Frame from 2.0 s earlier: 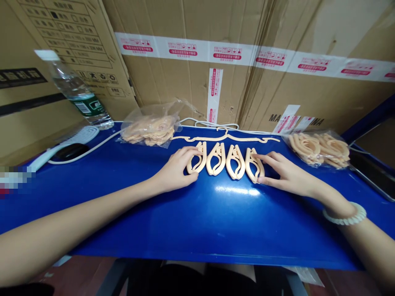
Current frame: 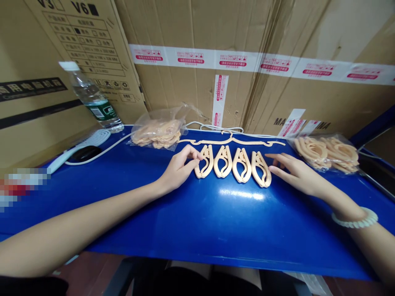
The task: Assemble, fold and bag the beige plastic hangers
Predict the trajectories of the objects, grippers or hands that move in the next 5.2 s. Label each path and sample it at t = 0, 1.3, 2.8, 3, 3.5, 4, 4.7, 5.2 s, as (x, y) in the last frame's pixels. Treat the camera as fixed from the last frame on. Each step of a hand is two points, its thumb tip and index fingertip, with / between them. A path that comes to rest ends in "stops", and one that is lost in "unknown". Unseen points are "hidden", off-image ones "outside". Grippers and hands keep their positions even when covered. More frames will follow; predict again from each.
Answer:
beige folding plastic hanger: (231, 140) (231, 140) (252, 128) (265, 119) (253, 127) (254, 124) (235, 140) (233, 146)
left hand: (198, 160)/(195, 160) (194, 159)/(190, 160) (193, 155)/(189, 158) (191, 154)/(186, 157) (194, 149)/(189, 138) (196, 150)/(190, 135) (206, 162)/(205, 139) (203, 157)/(208, 147)
right hand: (269, 167)/(263, 156) (269, 167)/(264, 156) (286, 144)/(289, 143) (295, 146)/(293, 141) (284, 154)/(282, 151) (285, 154)/(283, 151) (276, 161)/(270, 160) (278, 166)/(263, 160)

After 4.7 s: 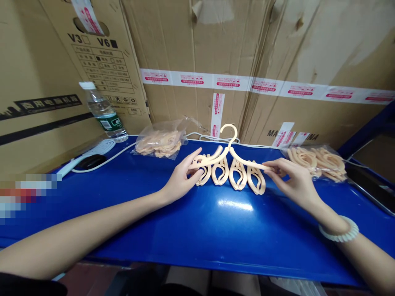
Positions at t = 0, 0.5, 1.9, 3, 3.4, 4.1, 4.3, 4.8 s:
beige folding plastic hanger: (229, 150) (228, 155) (231, 202) (231, 193) (254, 182) (276, 183) (276, 182) (274, 178)
left hand: (204, 170)/(203, 149) (201, 165)/(206, 156) (217, 177)/(210, 160) (218, 197)/(232, 180) (217, 202)/(232, 177) (215, 204)/(233, 191) (216, 206)/(232, 195) (222, 209)/(228, 181)
right hand: (266, 169)/(262, 168) (269, 174)/(256, 168) (255, 177)/(261, 173) (246, 202)/(232, 186) (261, 181)/(250, 172) (275, 189)/(263, 172) (277, 179)/(269, 164) (255, 201)/(249, 175)

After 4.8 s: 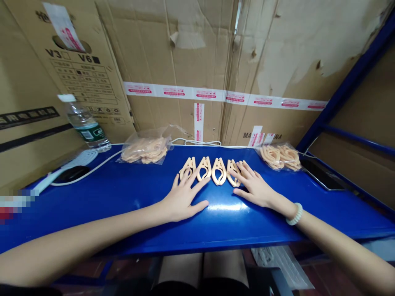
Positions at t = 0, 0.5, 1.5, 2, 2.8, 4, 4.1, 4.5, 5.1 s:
beige folding plastic hanger: (188, 169) (185, 160) (184, 150) stops
beige folding plastic hanger: (204, 169) (199, 160) (197, 151) stops
beige folding plastic hanger: (218, 172) (213, 162) (209, 152) stops
beige folding plastic hanger: (233, 173) (226, 161) (221, 154) stops
beige folding plastic hanger: (246, 170) (239, 160) (231, 152) (234, 154) (234, 154) (245, 171) (248, 170) (257, 180) (223, 200)
clear plastic bag: (148, 144) (148, 144) (153, 140) (217, 157) (216, 184) (214, 184) (214, 184) (214, 183) (212, 180)
left hand: (206, 200)/(210, 177) (206, 191)/(206, 170) (168, 145)/(164, 135) (200, 178)/(205, 182) (211, 202)/(210, 201) (207, 207)/(218, 202) (207, 206)/(218, 201) (208, 206)/(218, 201) (212, 207)/(210, 208)
right hand: (232, 190)/(228, 170) (221, 174)/(217, 160) (222, 165)/(220, 160) (243, 145)/(237, 142) (210, 191)/(201, 173) (257, 173)/(248, 167) (263, 176)/(253, 170) (276, 184)/(269, 176) (241, 227)/(225, 219)

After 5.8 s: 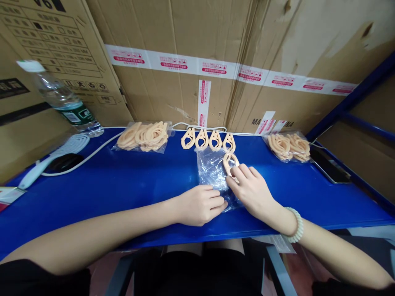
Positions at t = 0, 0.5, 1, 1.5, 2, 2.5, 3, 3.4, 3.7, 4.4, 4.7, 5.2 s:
beige folding plastic hanger: (215, 141) (215, 141) (215, 141) (215, 141) (215, 141) (215, 141) (215, 141) (216, 140) (225, 144) (236, 150) (241, 152) (262, 186)
beige folding plastic hanger: (229, 143) (229, 143) (234, 146) (258, 171) (233, 206) (205, 173) (200, 174) stops
clear plastic bag: (219, 177) (225, 184) (224, 186) (223, 186) (222, 184) (219, 180) (218, 185) stops
left hand: (222, 207)/(226, 204) (221, 211)/(226, 208) (225, 239)/(224, 213) (223, 237)/(224, 213) (222, 236)/(222, 213) (222, 235)/(220, 216) (223, 236)/(222, 212) (223, 236)/(222, 210) (223, 236)/(222, 209) (223, 234)/(223, 207) stops
right hand: (233, 178)/(232, 181) (235, 169)/(231, 166) (242, 144)/(233, 142) (277, 176)/(268, 169) (249, 237)/(237, 232) (215, 201)/(208, 189) (227, 182)/(216, 175) (221, 140)/(210, 135) (236, 144)/(229, 140) (234, 155)/(236, 144) (249, 158)/(244, 157) (287, 201)/(280, 190)

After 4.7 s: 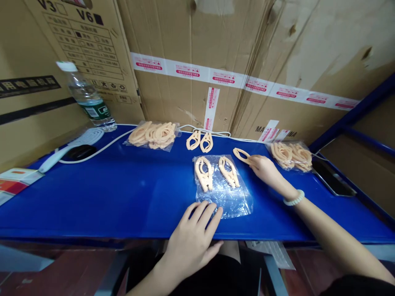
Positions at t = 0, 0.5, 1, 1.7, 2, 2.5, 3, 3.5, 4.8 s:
beige folding plastic hanger: (206, 142) (206, 142) (206, 142) (206, 142) (206, 142) (213, 145) (258, 192) (215, 188) (205, 173)
beige folding plastic hanger: (244, 157) (262, 189) (231, 197) (227, 170) stops
right hand: (251, 163)/(246, 162) (286, 205)/(279, 193) (241, 228)/(238, 230) (225, 177)/(228, 175) (218, 142)/(207, 136) (225, 145)/(221, 144) (282, 198)/(278, 198) (223, 210)/(220, 208) (211, 144)/(207, 144)

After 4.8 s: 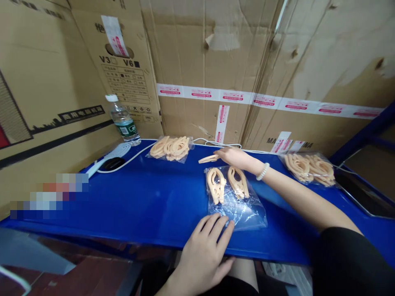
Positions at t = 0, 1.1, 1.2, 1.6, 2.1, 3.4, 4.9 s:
beige folding plastic hanger: (209, 159) (235, 181) (235, 183) (234, 185) (234, 216) (246, 241) hidden
beige folding plastic hanger: (216, 184) (216, 184) (216, 184) (217, 187) (212, 218) (219, 243) hidden
beige folding plastic hanger: (238, 183) (238, 183) (238, 183) (239, 185) (239, 217) (251, 240) hidden
beige folding plastic hanger: (215, 183) (215, 183) (215, 183) (216, 186) (211, 216) (218, 242) hidden
beige folding plastic hanger: (238, 182) (238, 182) (238, 182) (239, 185) (240, 217) (252, 239) hidden
clear plastic bag: (235, 198) (231, 196) (234, 196) (232, 196) (226, 219) (237, 247) (305, 166)
left hand: (234, 254)/(235, 222) (229, 253)/(233, 225) (212, 239)/(224, 222) (210, 217)/(217, 219) (197, 224)/(200, 217) (206, 267)/(222, 278) unknown
right hand: (221, 156)/(218, 157) (250, 199)/(243, 196) (266, 200)/(252, 194) (262, 212)/(259, 214) (258, 226)/(259, 219) (283, 265)/(269, 259) (316, 152)/(322, 152)

